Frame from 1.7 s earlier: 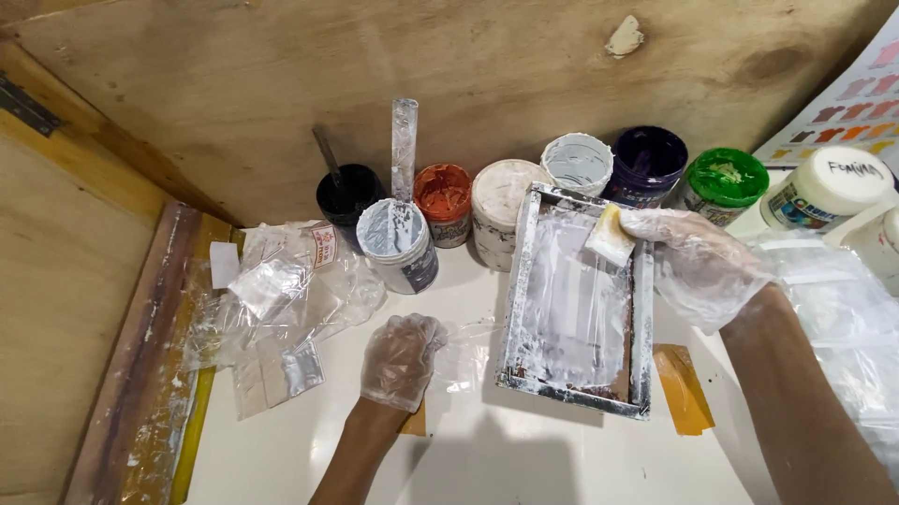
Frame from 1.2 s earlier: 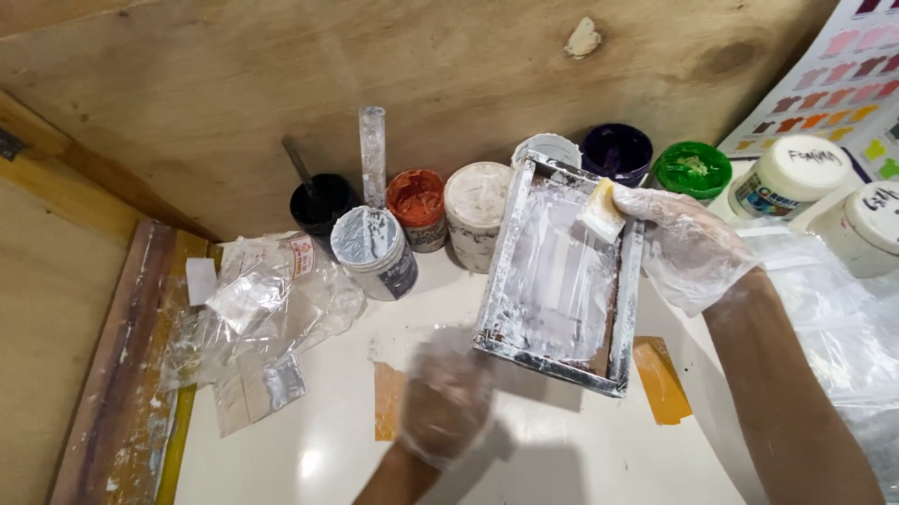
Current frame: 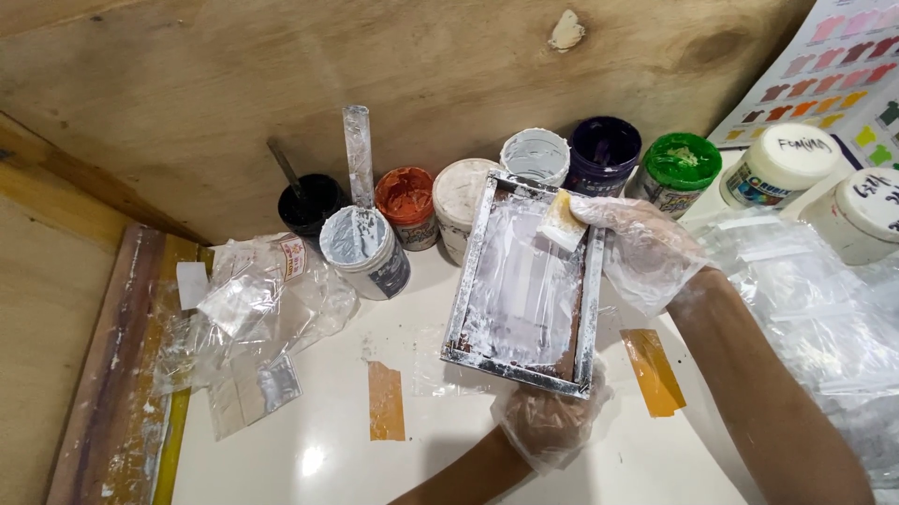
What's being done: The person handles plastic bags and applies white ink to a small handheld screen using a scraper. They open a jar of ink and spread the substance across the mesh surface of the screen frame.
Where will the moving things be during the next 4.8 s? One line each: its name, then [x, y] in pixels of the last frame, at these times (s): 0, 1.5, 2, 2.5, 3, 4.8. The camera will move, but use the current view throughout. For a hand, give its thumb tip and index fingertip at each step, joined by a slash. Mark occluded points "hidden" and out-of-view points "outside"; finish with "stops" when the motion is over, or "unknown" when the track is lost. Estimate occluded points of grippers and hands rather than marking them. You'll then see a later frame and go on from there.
small screen printing frame: [525, 285] [520, 269] [516, 285] [516, 307] [461, 370] [421, 373]
small ink scraper: [562, 224] [560, 211] [550, 224] [542, 243] [464, 309] [411, 327]
left hand: [536, 374]/[557, 360] [377, 351]/[400, 353] [386, 365]/[379, 392] [381, 363]/[379, 376] [398, 347]/[374, 300] [372, 362]/[357, 373]
right hand: [571, 205]/[538, 208] [575, 199]/[538, 200] [561, 212]/[539, 215] [554, 228]/[536, 234] [472, 295]/[454, 300] [417, 327]/[410, 326]

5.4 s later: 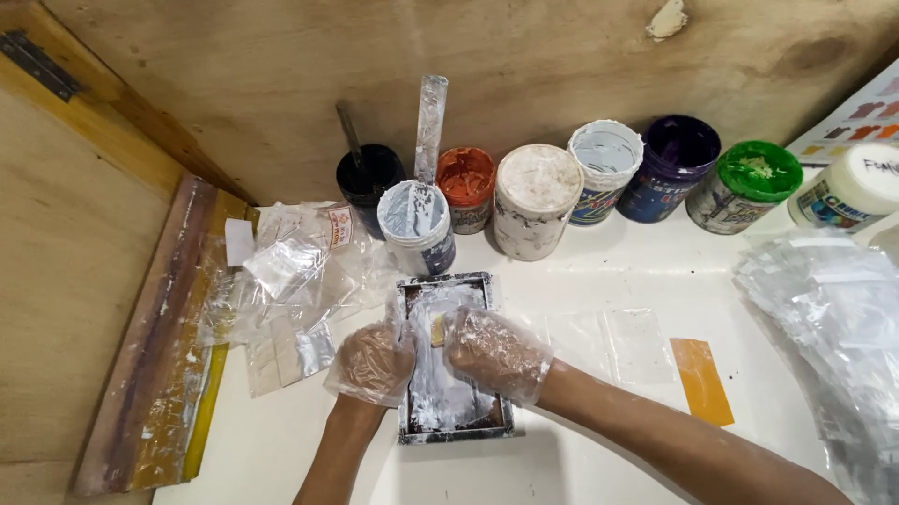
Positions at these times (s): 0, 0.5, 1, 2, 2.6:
small screen printing frame: [452, 359] [454, 358] [455, 360] [348, 355] [499, 365]
small ink scraper: [441, 331] [439, 396] [467, 329] [519, 280] [539, 262]
left hand: [411, 341]/[397, 348] [400, 329]/[392, 298] [416, 331]/[398, 337] [232, 344]/[296, 331] [403, 331]/[425, 324]
right hand: [465, 303]/[456, 327] [458, 375]/[453, 376] [482, 328]/[470, 319] [528, 278]/[532, 298] [546, 259]/[541, 259]

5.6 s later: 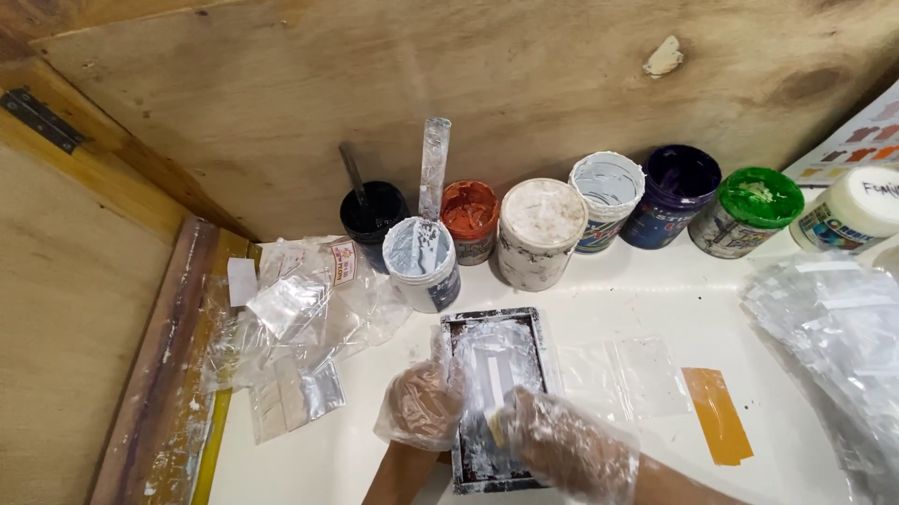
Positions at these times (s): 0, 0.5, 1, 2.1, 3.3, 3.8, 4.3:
small screen printing frame: [499, 400] [503, 395] [500, 401] [438, 410] [506, 402] [564, 378] [563, 379]
small ink scraper: [497, 425] [519, 371] [562, 319] [580, 317] [650, 284] [605, 295] [596, 302]
left hand: [423, 407]/[429, 389] [446, 367]/[428, 337] [402, 375]/[432, 340] [408, 381]/[358, 377] [437, 359]/[434, 359] [516, 346]/[495, 348] [510, 339]/[509, 340]
right hand: [513, 421]/[491, 412] [583, 431]/[542, 371] [592, 329]/[578, 312] [594, 309]/[595, 320] [666, 275]/[659, 285] [600, 289]/[601, 283] [595, 301]/[591, 291]

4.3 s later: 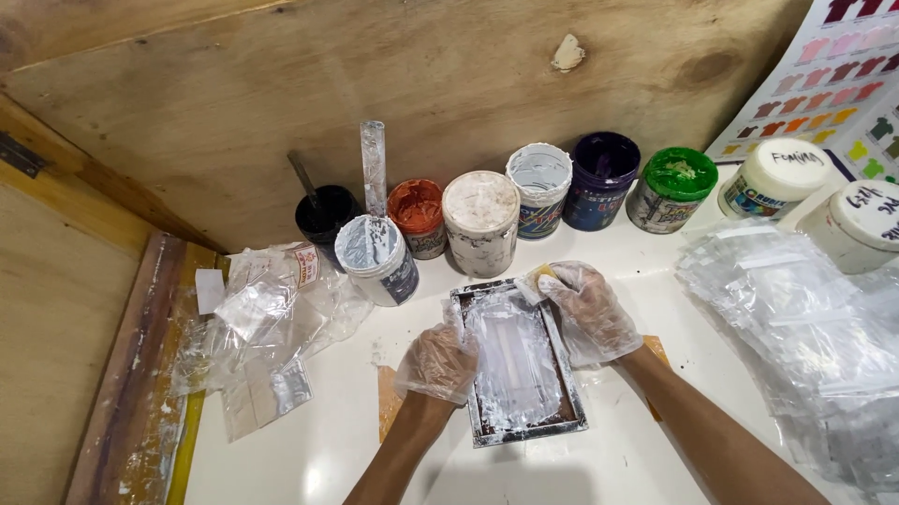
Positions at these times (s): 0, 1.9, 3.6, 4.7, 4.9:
small screen printing frame: [517, 361] [511, 363] [514, 362] [452, 362] [419, 360]
small ink scraper: [537, 285] [515, 394] [523, 412] [589, 278] [600, 275]
left hand: [465, 327]/[467, 329] [472, 350]/[460, 344] [475, 340]/[465, 348] [365, 315]/[367, 318] [399, 320]/[331, 329]
right hand: [535, 283]/[533, 275] [530, 407]/[515, 415] [562, 433]/[542, 421] [591, 280]/[598, 273] [615, 280]/[602, 275]

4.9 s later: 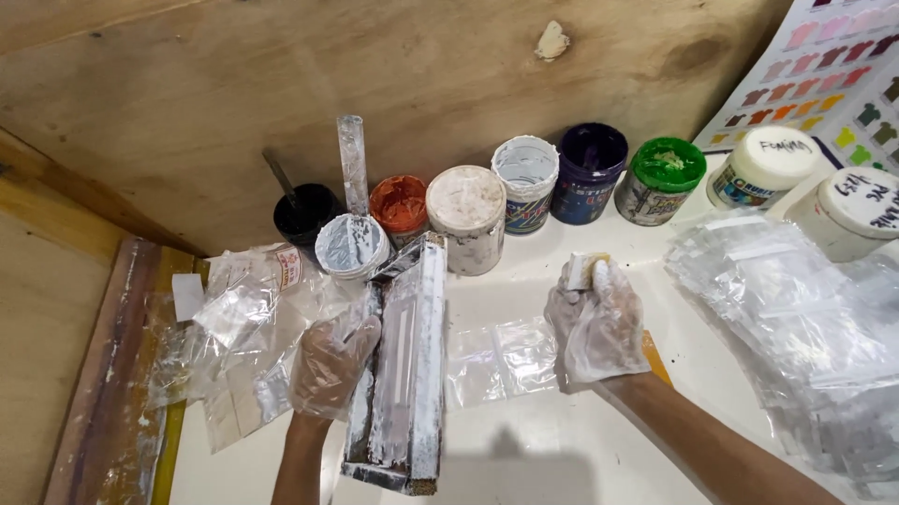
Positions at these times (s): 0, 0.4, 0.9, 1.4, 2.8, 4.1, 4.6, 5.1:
small screen printing frame: [400, 365] [520, 366] [571, 350] [571, 352] [558, 360] [566, 355] [552, 356] [566, 364]
small ink scraper: [586, 271] [616, 255] [594, 266] [579, 277] [548, 364] [540, 311] [569, 392] [559, 279]
left hand: [379, 324]/[307, 336] [446, 341]/[388, 342] [510, 315]/[467, 308] [505, 316]/[476, 310] [501, 346]/[504, 340] [479, 334]/[496, 331] [485, 357]/[488, 352] [477, 353]/[481, 341]
right hand: [601, 275]/[588, 271] [629, 245]/[633, 250] [592, 258]/[581, 257] [571, 273]/[568, 269] [568, 372]/[553, 354] [555, 308]/[550, 301] [608, 415]/[579, 392] [554, 280]/[557, 280]

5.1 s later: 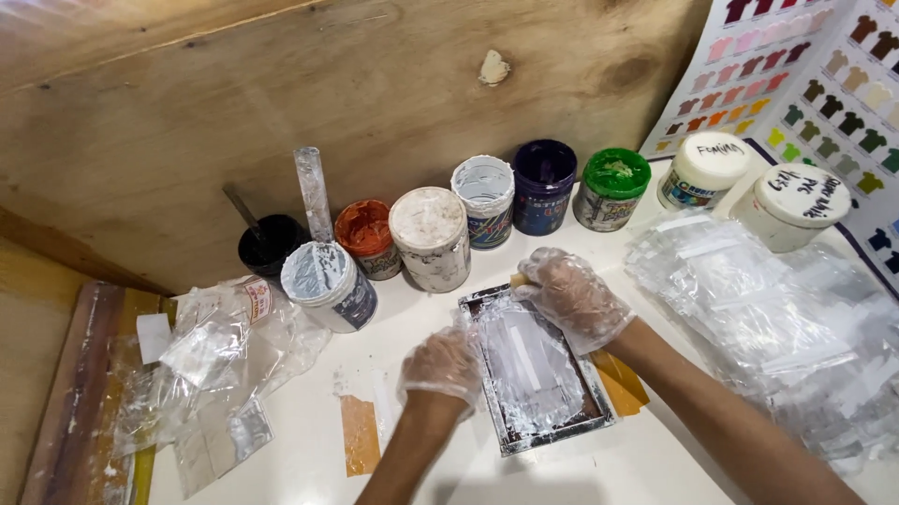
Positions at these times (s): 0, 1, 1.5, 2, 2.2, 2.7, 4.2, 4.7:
small screen printing frame: [535, 368] [571, 338] [593, 379] [517, 494] [486, 457] stops
small ink scraper: [524, 286] [567, 254] [559, 275] [433, 490] [414, 481] stops
small clear plastic bag: [379, 403] [379, 403] [379, 403] [379, 403] [379, 403] [379, 403] hidden [436, 327]
left hand: [450, 365]/[454, 353] [454, 376]/[433, 313] [454, 374]/[445, 308] [438, 354]/[446, 312] [434, 341]/[442, 309] [504, 349]/[475, 319] [442, 364]/[435, 360] [417, 311]/[421, 257]
right hand: [520, 288]/[523, 287] [584, 282]/[596, 283] [579, 283]/[598, 316] [474, 438]/[467, 440] [460, 468]/[429, 446] [599, 191]/[519, 155] [582, 156]/[577, 227] [547, 337]/[509, 369]

